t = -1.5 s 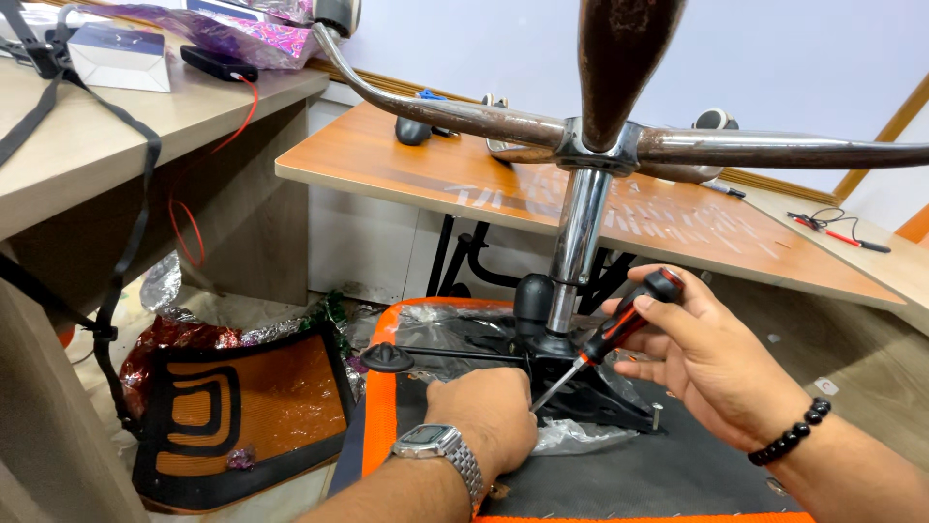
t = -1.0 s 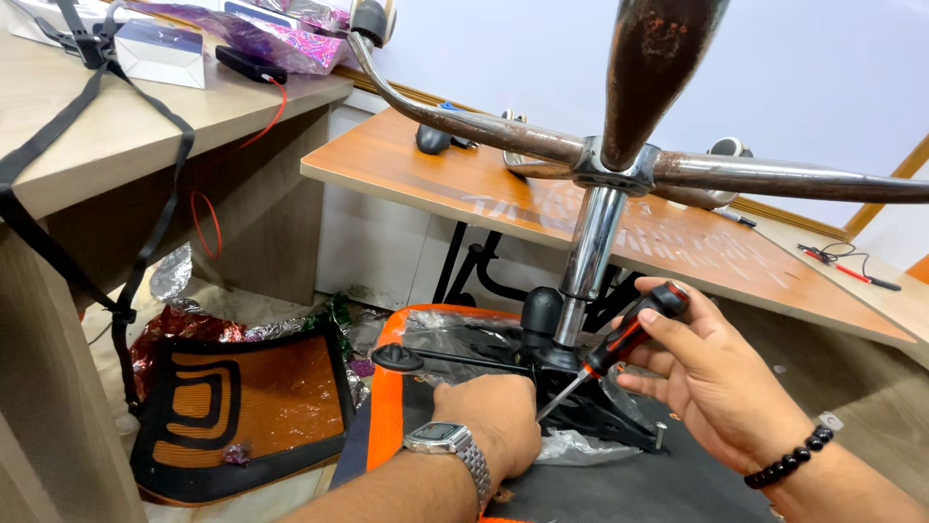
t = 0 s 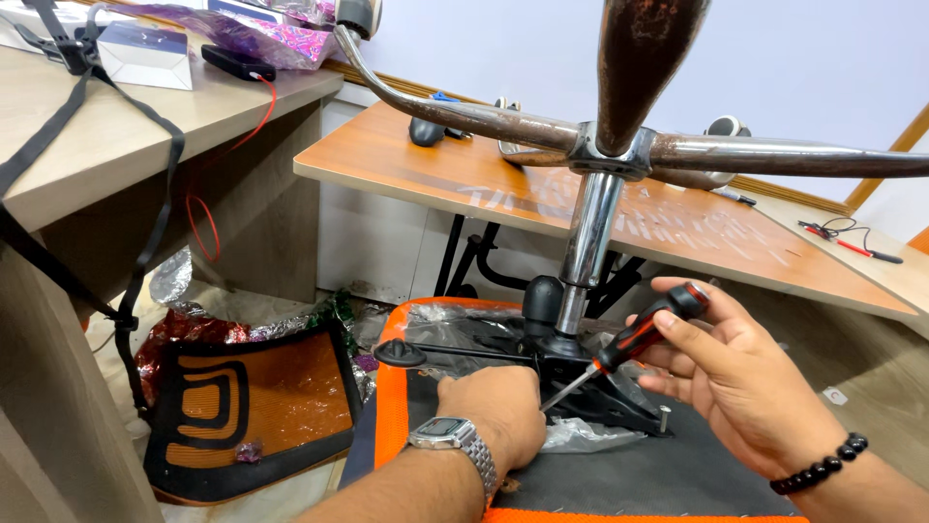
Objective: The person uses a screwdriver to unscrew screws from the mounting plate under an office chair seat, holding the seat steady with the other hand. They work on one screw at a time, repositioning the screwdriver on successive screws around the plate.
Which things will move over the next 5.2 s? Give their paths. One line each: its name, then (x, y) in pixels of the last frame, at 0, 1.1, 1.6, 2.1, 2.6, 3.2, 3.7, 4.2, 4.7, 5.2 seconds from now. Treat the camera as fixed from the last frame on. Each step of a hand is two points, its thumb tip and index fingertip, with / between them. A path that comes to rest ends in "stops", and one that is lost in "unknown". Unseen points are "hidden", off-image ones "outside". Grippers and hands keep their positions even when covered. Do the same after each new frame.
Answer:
red and black screwdriver: (626, 346) (607, 329) (608, 331) (602, 326) (611, 325) (619, 333) (597, 318) (604, 324) stops
right hand: (667, 314)/(654, 288) (654, 286)/(650, 258) (655, 291)/(651, 273) (644, 286)/(638, 266) (671, 277)/(644, 255) (653, 288)/(647, 271) (621, 272)/(617, 249) (627, 277)/(632, 256) (636, 279)/(636, 267) (642, 276)/(646, 253)

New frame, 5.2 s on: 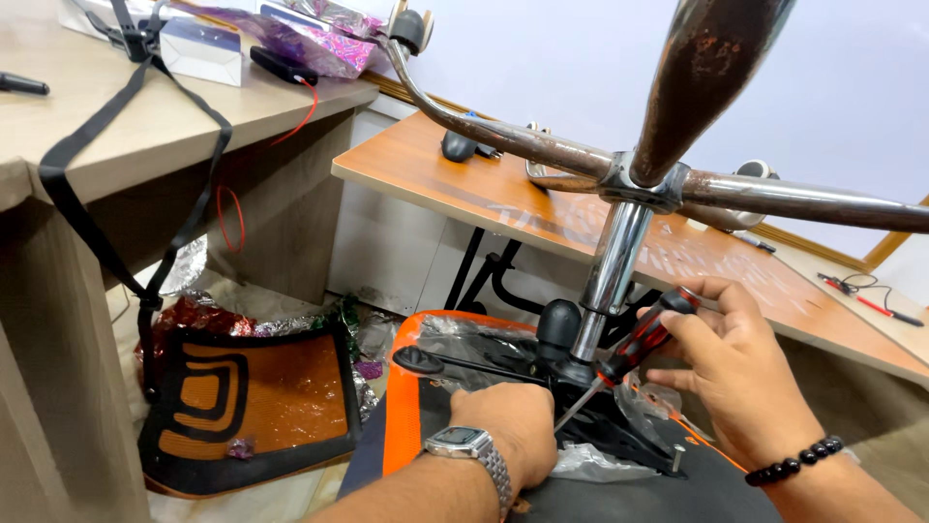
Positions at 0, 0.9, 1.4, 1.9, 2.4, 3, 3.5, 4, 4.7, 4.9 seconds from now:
red and black screwdriver: (624, 357) (634, 364) (637, 362) (632, 357) (605, 339) (595, 337) (579, 337) (564, 332) (570, 338) (595, 345)
left hand: (532, 446)/(538, 440) (534, 452)/(536, 442) (529, 455)/(536, 442) (533, 455)/(539, 445) (534, 451)/(537, 443) (539, 449)/(541, 445) (558, 443)/(539, 442) (557, 437)/(535, 439) (561, 450)/(536, 447) (555, 453)/(532, 450)
right hand: (670, 313)/(674, 291) (675, 323)/(666, 296) (674, 325)/(674, 308) (663, 317)/(665, 300) (630, 296)/(624, 285) (615, 289)/(606, 275) (594, 283)/(580, 270) (821, 394)/(779, 421) (603, 321)/(593, 321) (574, 317)/(582, 312)

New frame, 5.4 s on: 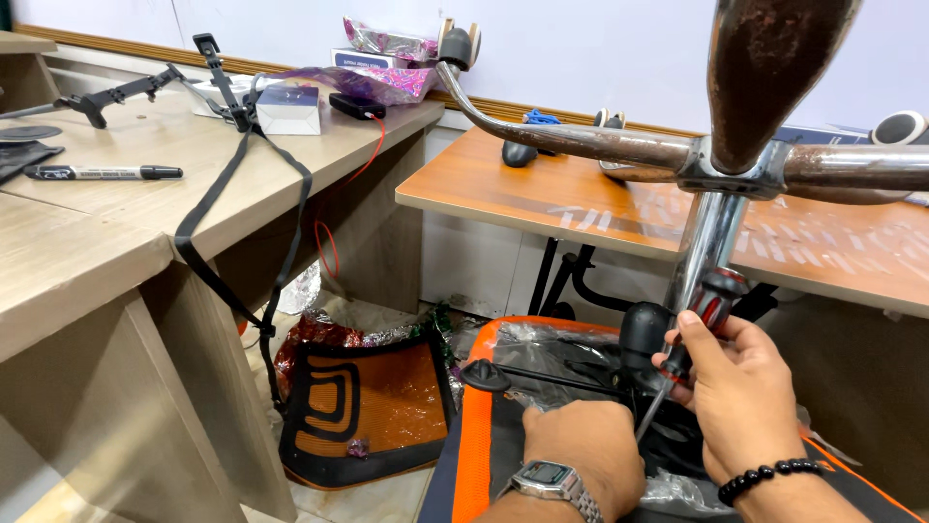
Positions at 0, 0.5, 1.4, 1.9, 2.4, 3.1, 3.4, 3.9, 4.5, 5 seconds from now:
red and black screwdriver: (688, 349) (683, 347) (687, 355) (684, 352) (672, 349) (674, 346) (665, 348) (669, 347) stops
right hand: (689, 316)/(688, 321) (719, 319)/(695, 308) (785, 284)/(683, 320) (767, 266)/(681, 342) (738, 256)/(672, 306) (756, 251)/(674, 320) (733, 254)/(663, 321) (749, 269)/(665, 326) (742, 274)/(663, 329) (740, 283)/(666, 321)

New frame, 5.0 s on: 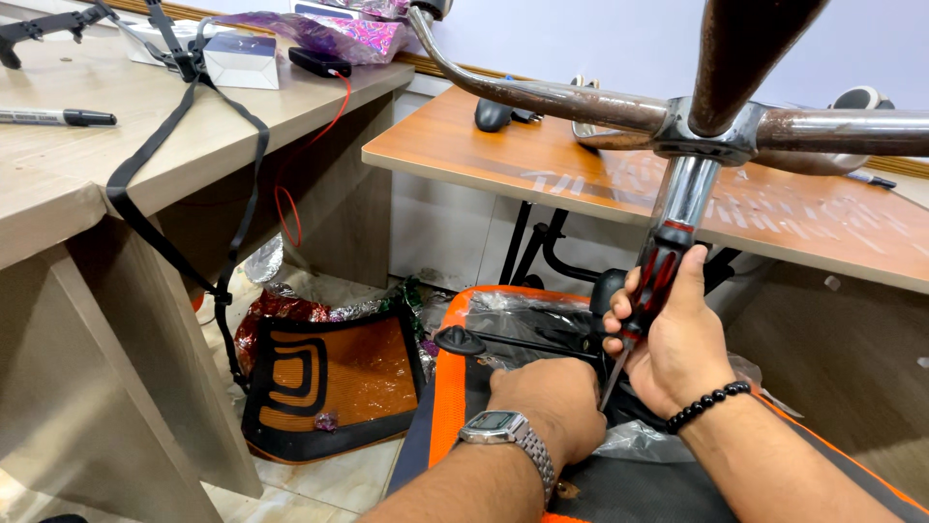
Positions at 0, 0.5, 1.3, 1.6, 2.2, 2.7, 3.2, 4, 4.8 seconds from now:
red and black screwdriver: (642, 311) (641, 311) (647, 308) (643, 309) (648, 312) (655, 311) (659, 310) (659, 309) (721, 310)
left hand: (589, 425)/(586, 419) (591, 425)/(588, 418) (591, 422)/(587, 417) (590, 420)/(589, 416) (593, 423)/(589, 420) (583, 420)/(586, 416) (584, 422)/(589, 416) (585, 418)/(587, 416) (589, 422)/(605, 418)
right hand: (708, 247)/(635, 286) (707, 246)/(632, 290) (694, 250)/(643, 269) (701, 254)/(634, 275) (703, 253)/(653, 271) (730, 241)/(652, 281) (714, 244)/(655, 284) (659, 291)/(652, 279) (725, 286)/(735, 274)

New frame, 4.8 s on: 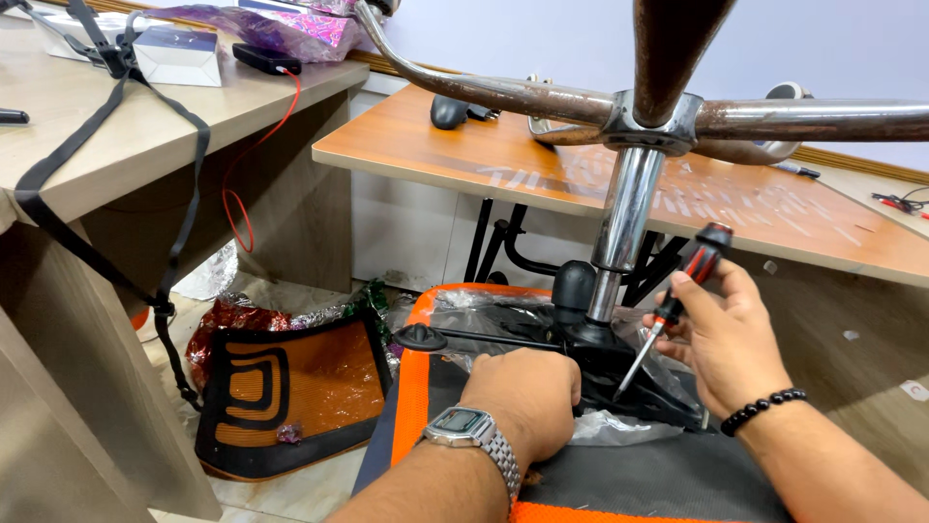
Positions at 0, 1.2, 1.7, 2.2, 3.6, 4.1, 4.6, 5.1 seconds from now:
red and black screwdriver: (675, 302) (792, 322) (809, 324) (814, 327) (762, 306) (778, 310) (754, 302) (762, 304)
left hand: (554, 418)/(569, 414) (661, 442)/(655, 428) (688, 438)/(687, 431) (688, 420)/(689, 423) (686, 429)/(687, 429) stops
right hand: (678, 279)/(686, 267) (811, 294)/(808, 285) (835, 296)/(836, 278) (829, 295)/(834, 284) (722, 303)/(738, 294) (726, 309)/(749, 303) (709, 305)/(728, 292) (722, 313)/(735, 299)

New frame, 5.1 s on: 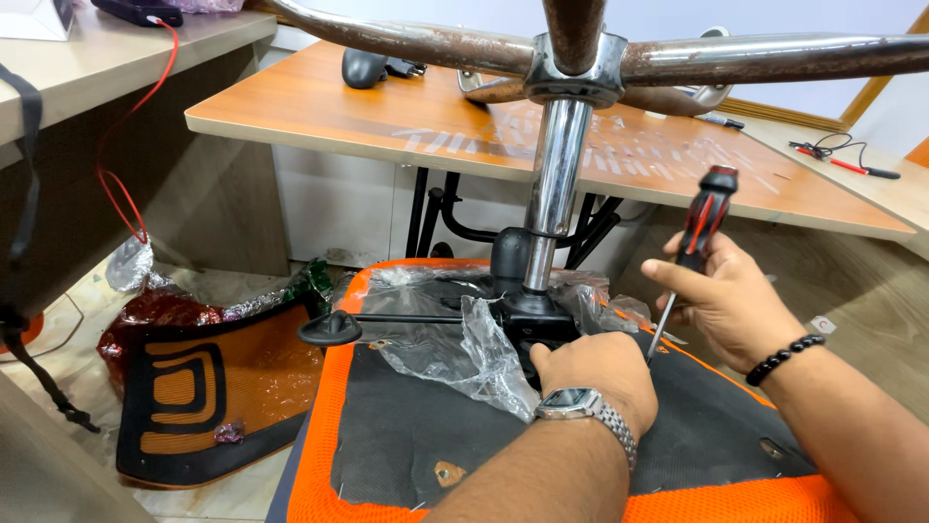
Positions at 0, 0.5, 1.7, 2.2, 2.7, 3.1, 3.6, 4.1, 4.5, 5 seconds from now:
red and black screwdriver: (691, 254) (664, 254) (691, 263) (700, 264) (687, 264) (685, 261) (667, 263) (672, 258) (681, 262) (678, 264)
right hand: (654, 267)/(667, 252) (647, 269)/(652, 258) (660, 256)/(660, 259) (674, 255)/(664, 266) (666, 256)/(658, 264) (661, 263)/(663, 269) (658, 267)/(659, 276) (664, 268)/(659, 272) (694, 263)/(656, 268) (698, 253)/(656, 264)

